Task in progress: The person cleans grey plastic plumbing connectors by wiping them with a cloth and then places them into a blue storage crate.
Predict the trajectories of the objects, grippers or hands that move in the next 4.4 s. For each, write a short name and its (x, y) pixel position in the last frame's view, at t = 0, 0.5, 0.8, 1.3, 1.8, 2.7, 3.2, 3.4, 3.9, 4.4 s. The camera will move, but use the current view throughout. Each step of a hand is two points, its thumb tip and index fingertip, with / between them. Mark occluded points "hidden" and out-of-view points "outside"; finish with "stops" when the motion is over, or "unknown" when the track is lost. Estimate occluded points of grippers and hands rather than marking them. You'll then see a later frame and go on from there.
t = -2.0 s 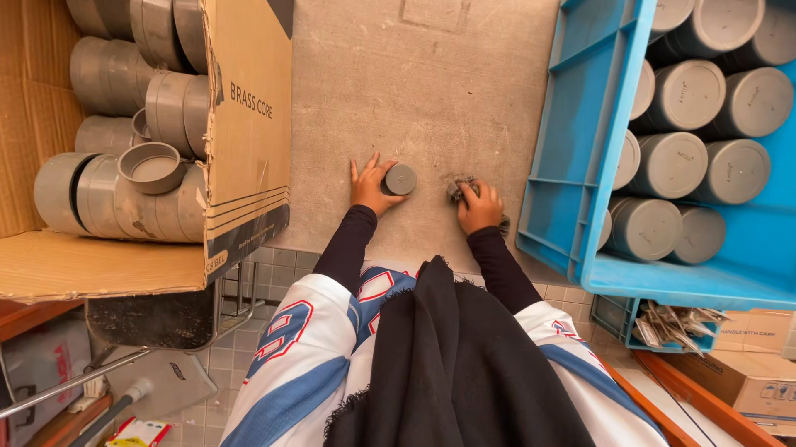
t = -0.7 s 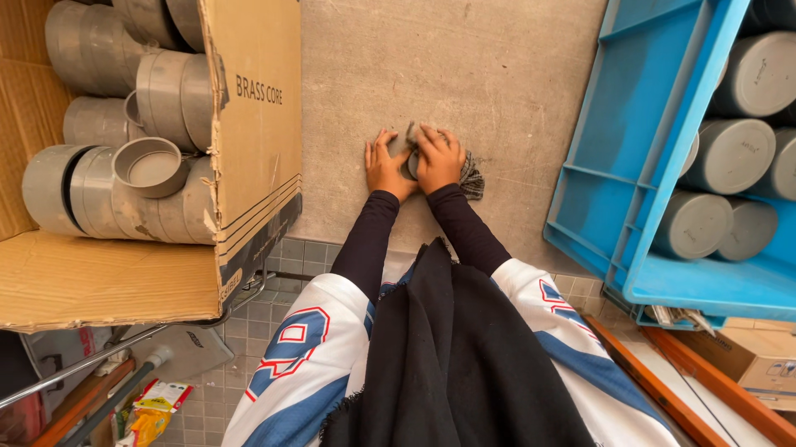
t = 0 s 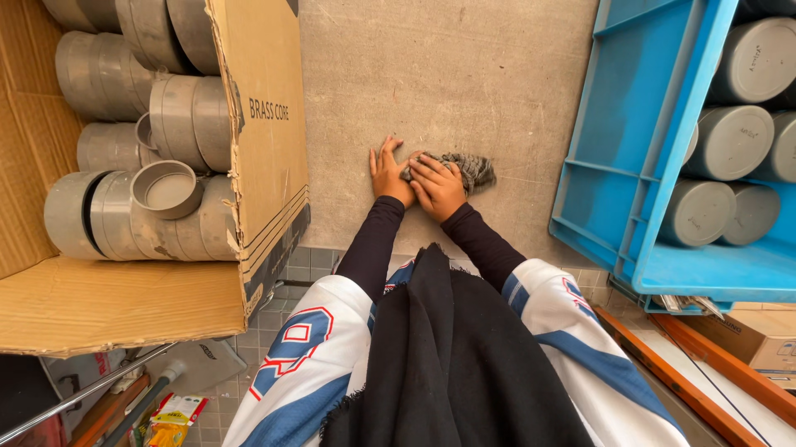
small grey plastic pipe cap: (412, 170) (421, 162) (417, 163) (425, 157) (428, 162) (435, 153) (434, 173) (434, 167) (431, 167) (428, 170)
grey striped cloth: (469, 170) (440, 163) (436, 155) (439, 162) (449, 155) (454, 167) (461, 176) (452, 168) (447, 168) (449, 174)
left hand: (428, 173)/(424, 148) (452, 170)/(429, 155) (447, 155)/(431, 160) (443, 158)/(441, 135) (427, 143)/(440, 144) (442, 172)/(445, 134) (452, 202)/(446, 147) (447, 171)/(439, 155) (436, 163)/(447, 160) (447, 183)/(448, 152)
right hand: (404, 182)/(400, 169) (455, 139)/(442, 135) (443, 173)/(439, 132) (432, 152)/(447, 142) (448, 142)/(450, 138) (457, 137)/(455, 132) (455, 158)/(457, 165) (448, 165)/(457, 167) (460, 167)/(455, 179) (434, 171)/(457, 185)

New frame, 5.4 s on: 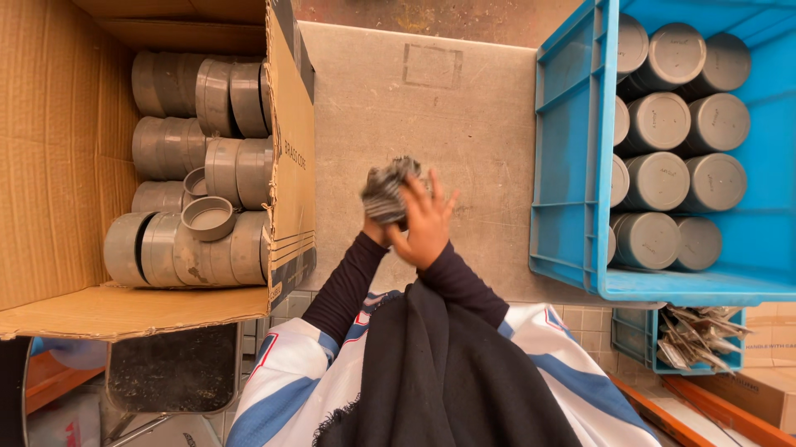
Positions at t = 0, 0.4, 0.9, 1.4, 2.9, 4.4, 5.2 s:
small grey plastic pipe cap: hidden hidden (423, 189) (423, 206) (410, 197) (412, 211) (429, 226)
grey striped cloth: (389, 191) (411, 195) (441, 201) (440, 210) (477, 208) (430, 185) (444, 208)
left hand: (399, 176)/(418, 168) (390, 186)/(405, 179) (420, 197)/(431, 176) (435, 219)/(422, 191) (411, 194)/(413, 181) (399, 188)/(422, 195) (418, 201)/(442, 204)
right hand: (388, 224)/(394, 191) (398, 228)/(397, 211) (453, 201)/(443, 215) (420, 211)/(413, 209) (475, 206)/(465, 219) (427, 184)/(429, 179) (443, 216)/(450, 213)

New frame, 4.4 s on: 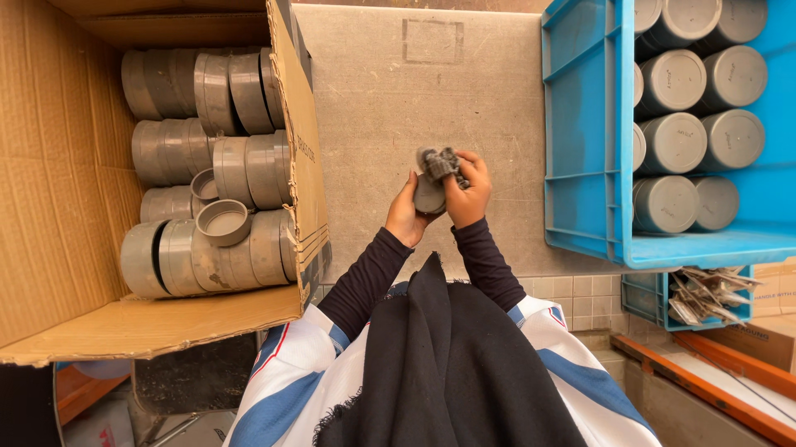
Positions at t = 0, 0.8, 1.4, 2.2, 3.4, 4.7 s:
small grey plastic pipe cap: (429, 194) (448, 207) (482, 206) (487, 205) (747, 110) outside
grey striped cloth: (443, 165) (461, 188) (492, 195) (498, 169) (479, 164) (479, 164)
left hand: (415, 171)/(437, 176) (436, 184)/(460, 184) (473, 184)/(489, 184) (475, 181)/(490, 183) (756, 147)/(774, 75) outside
right hand: (445, 165)/(447, 160) (465, 197)/(473, 194) (524, 204)/(514, 221) (520, 179)/(515, 171) (716, 133)/(773, 115) outside

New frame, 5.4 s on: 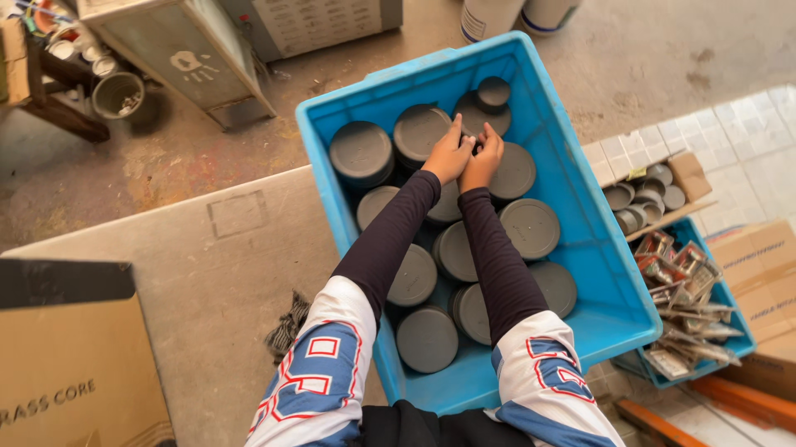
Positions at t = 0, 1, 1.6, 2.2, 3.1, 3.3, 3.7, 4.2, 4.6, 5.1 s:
grey striped cloth: (287, 328) (287, 328) (287, 328) (287, 328) (323, 335) (327, 324) (283, 322) (280, 312) (287, 332) (280, 317)
small grey plastic pipe cap: outside outside outside outside (254, 347) (269, 347) (257, 345) (258, 352) (264, 352) (256, 353)
left hand: (485, 134)/(469, 106) outside outside/(39, 435) outside (289, 351)/(260, 324) (300, 355)/(275, 327) (291, 348)/(266, 318) (300, 356)/(255, 318) (291, 353)/(269, 317) (296, 354)/(252, 318)
right hand: (467, 130)/(492, 113) outside outside/(86, 432) outside (274, 334)/(285, 310) (311, 358)/(299, 344) (248, 356)/(248, 327) (250, 316)/(259, 302) (257, 365)/(250, 347) (253, 322)/(251, 307)

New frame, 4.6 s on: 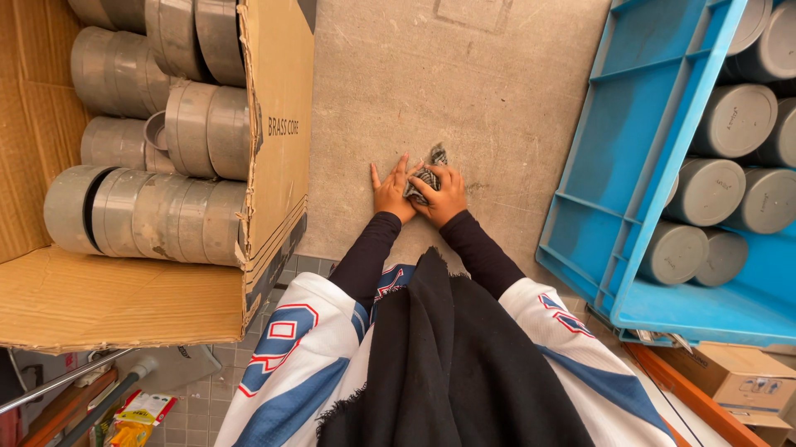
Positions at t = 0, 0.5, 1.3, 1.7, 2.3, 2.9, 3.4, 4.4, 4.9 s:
grey striped cloth: (427, 175) (422, 157) (420, 156) (440, 170) (465, 202) (457, 201) (469, 200) (480, 243) (476, 235)
small grey plastic pipe cap: (418, 189) (417, 186) (417, 185) (423, 172) (457, 192) (454, 205) (451, 214) hidden hidden
left hand: (424, 199)/(423, 151) (436, 203)/(407, 143) (443, 202)/(407, 146) (419, 153)/(425, 149) (466, 186)/(451, 176) (443, 164)/(453, 183) (448, 214)/(450, 185) (455, 210)/(462, 248) (425, 195)/(464, 225)
right hand: (399, 197)/(402, 175) (410, 149)/(416, 131) (408, 154)/(411, 135) (418, 190)/(435, 144) (454, 165)/(445, 145) (448, 202)/(453, 182) (448, 192)/(447, 179) (473, 237)/(478, 223) (476, 230)/(477, 217)

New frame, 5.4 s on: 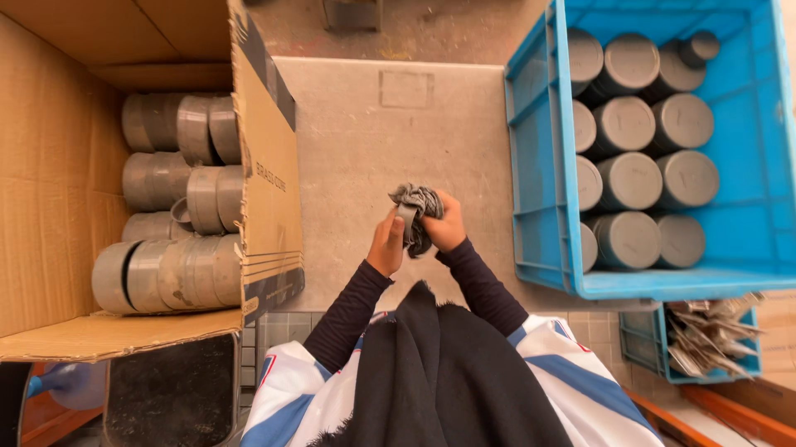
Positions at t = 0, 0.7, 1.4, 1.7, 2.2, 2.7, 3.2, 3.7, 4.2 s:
grey striped cloth: (419, 211) (431, 204) (430, 202) (426, 202) (411, 213) (428, 238) (408, 199) (424, 200) (408, 191)
small grey plastic pipe cap: (404, 223) (417, 196) (409, 204) (405, 207) (398, 217) (404, 211) (398, 207) (394, 205) (412, 220)
left hand: (403, 212)/(422, 217) (420, 196)/(416, 204) (424, 194)/(433, 214) (392, 190)/(421, 211) (394, 189)/(410, 199) (416, 237)/(417, 186) (424, 208)/(414, 181) (419, 226)/(385, 191) (439, 241)/(399, 203)
right hand: (410, 215)/(412, 204) (425, 193)/(427, 186) (429, 203)/(430, 191) (416, 205)/(421, 188) (408, 244)/(404, 214) (408, 216)/(414, 225) (413, 221)/(409, 196) (434, 192)/(431, 183) (400, 182)/(399, 178)

